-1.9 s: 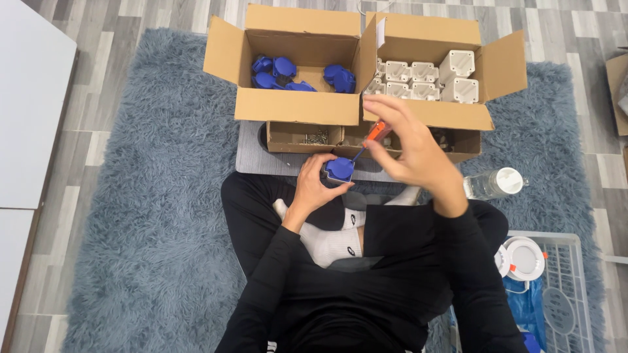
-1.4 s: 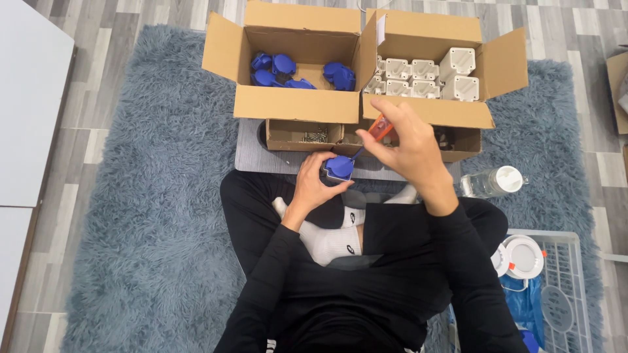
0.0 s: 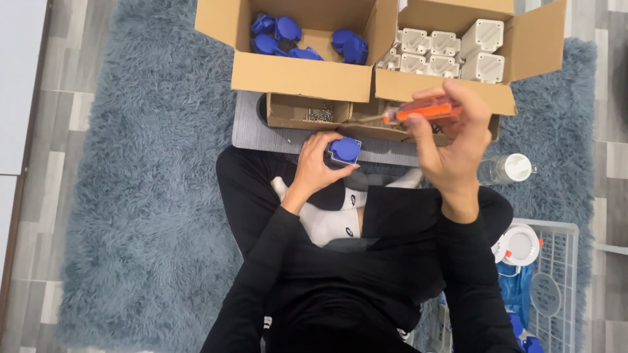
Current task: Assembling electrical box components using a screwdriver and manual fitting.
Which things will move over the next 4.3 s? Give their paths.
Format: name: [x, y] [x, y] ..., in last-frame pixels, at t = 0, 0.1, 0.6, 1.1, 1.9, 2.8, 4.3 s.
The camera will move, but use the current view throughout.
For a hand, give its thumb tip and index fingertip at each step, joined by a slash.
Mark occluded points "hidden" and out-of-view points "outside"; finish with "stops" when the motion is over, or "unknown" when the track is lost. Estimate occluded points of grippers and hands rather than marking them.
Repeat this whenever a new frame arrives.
orange-handled screwdriver: [404, 115] [392, 110] [368, 110] [400, 127] [405, 143] [407, 143] [330, 159]
small metal screw: hidden hidden hidden [320, 110] [316, 129] [310, 131] [337, 193]
left hand: [357, 168]/[342, 138] [357, 167]/[341, 138] [352, 159]/[336, 130] [316, 131]/[302, 111] [314, 131]/[321, 126] [307, 130]/[311, 126] [336, 162]/[332, 126]
right hand: [412, 112]/[452, 79] [395, 114]/[427, 86] [363, 112]/[379, 98] [425, 135]/[455, 125] [444, 149]/[472, 138] [449, 149]/[474, 140] [354, 158]/[363, 135]

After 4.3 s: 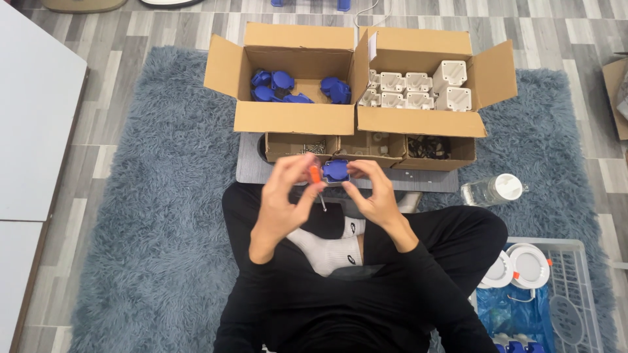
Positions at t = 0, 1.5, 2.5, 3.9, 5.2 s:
orange-handled screwdriver: [317, 180] [310, 159] [322, 156] [327, 159] [329, 160]
left hand: [323, 183]/[315, 152] [319, 161]/[300, 135] [323, 158]/[326, 137] [328, 160]/[331, 135] [340, 164]/[340, 140]
right hand: [344, 182]/[349, 161] [335, 186]/[337, 173] stops

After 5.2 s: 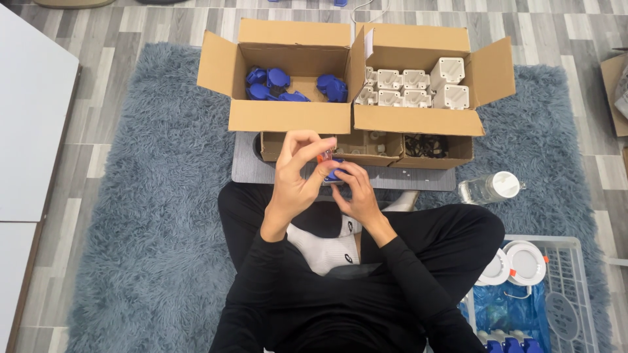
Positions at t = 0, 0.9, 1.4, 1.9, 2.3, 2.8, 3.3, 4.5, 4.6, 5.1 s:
left hand: [336, 162]/[336, 138] [327, 157]/[338, 136] [333, 158]/[337, 135] [332, 160]/[335, 136] [337, 165]/[335, 139] [337, 165]/[335, 138] [333, 164]/[335, 136] [328, 158]/[338, 135] [324, 158]/[337, 137] [334, 160]/[339, 137]

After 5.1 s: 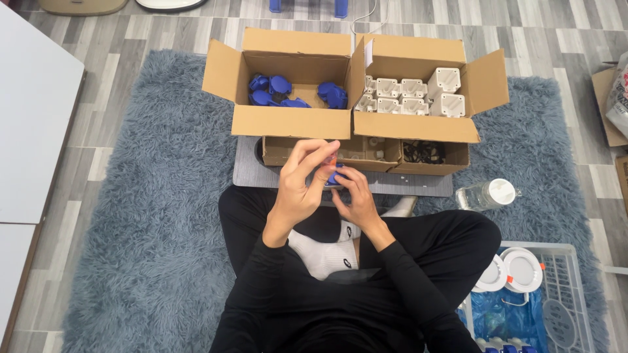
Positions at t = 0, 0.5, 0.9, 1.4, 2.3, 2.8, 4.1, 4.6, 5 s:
orange-handled screwdriver: [329, 161] [329, 162] [329, 163] [330, 162] [331, 160] [326, 164] [297, 141] [267, 143] [264, 142]
left hand: [335, 163]/[340, 141] [338, 165]/[340, 142] [336, 167]/[341, 143] [327, 161]/[341, 140] [332, 163]/[339, 141] [321, 162]/[337, 145] [311, 148]/[304, 127] [280, 143]/[251, 131] [274, 145]/[241, 137]

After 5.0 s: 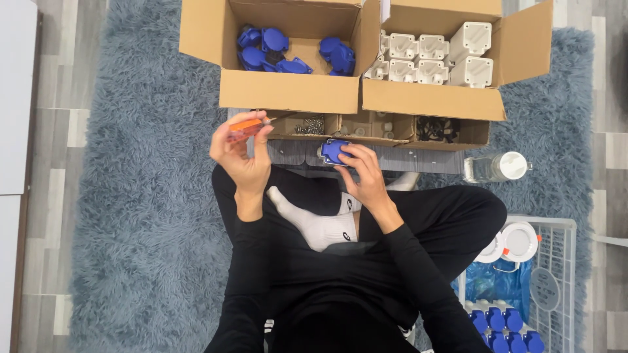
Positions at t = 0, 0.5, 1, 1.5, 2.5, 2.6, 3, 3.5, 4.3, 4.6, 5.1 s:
orange-handled screwdriver: [257, 123] [249, 139] [263, 161] [273, 171] [272, 169] [269, 168] [266, 165] [278, 162] [298, 154] [319, 164] [322, 167]
electrical socket box with blue lid: [334, 152] [334, 155] [335, 156] [335, 156] [335, 156] [335, 156] [336, 155] [339, 159] [339, 160] stops
small metal screw: hidden hidden [341, 151] [350, 166] [345, 173] [344, 176] [326, 175] [324, 176] hidden hidden hidden
left hand: [269, 124]/[228, 118] [257, 137]/[194, 134] [264, 162]/[189, 152] [275, 172]/[204, 156] [275, 170]/[205, 147] [274, 170]/[203, 149] [276, 164]/[215, 140] [289, 161]/[238, 133] [315, 161]/[275, 128] [341, 177]/[327, 145] [326, 168]/[336, 148]
right hand: [336, 164]/[339, 154] [336, 168]/[339, 157] [349, 164]/[349, 151] [356, 164]/[350, 152] [336, 182]/[343, 162] [333, 185]/[342, 159] [348, 171]/[331, 160] [326, 174]/[331, 147] stops

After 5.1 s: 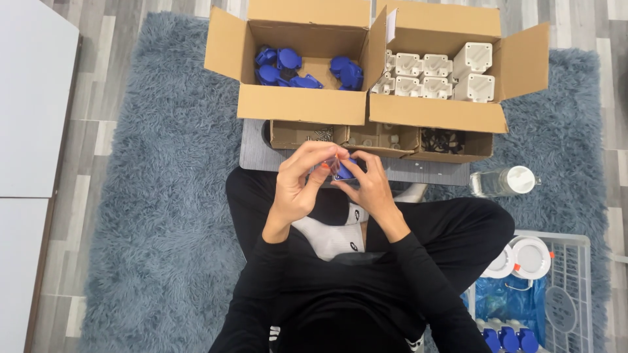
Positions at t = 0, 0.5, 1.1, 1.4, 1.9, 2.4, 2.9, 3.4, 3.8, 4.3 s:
orange-handled screwdriver: [328, 166] [333, 169] [334, 171] [334, 172] [335, 173] [338, 178] [337, 176] stops
left hand: [332, 167]/[341, 148] [332, 172]/[343, 151] [341, 177]/[345, 153] [344, 181]/[348, 156] [334, 174]/[349, 158] [351, 185]/[352, 163] [332, 175]/[353, 160] [333, 175]/[351, 160] [339, 177]/[348, 156] [340, 180]/[347, 157]

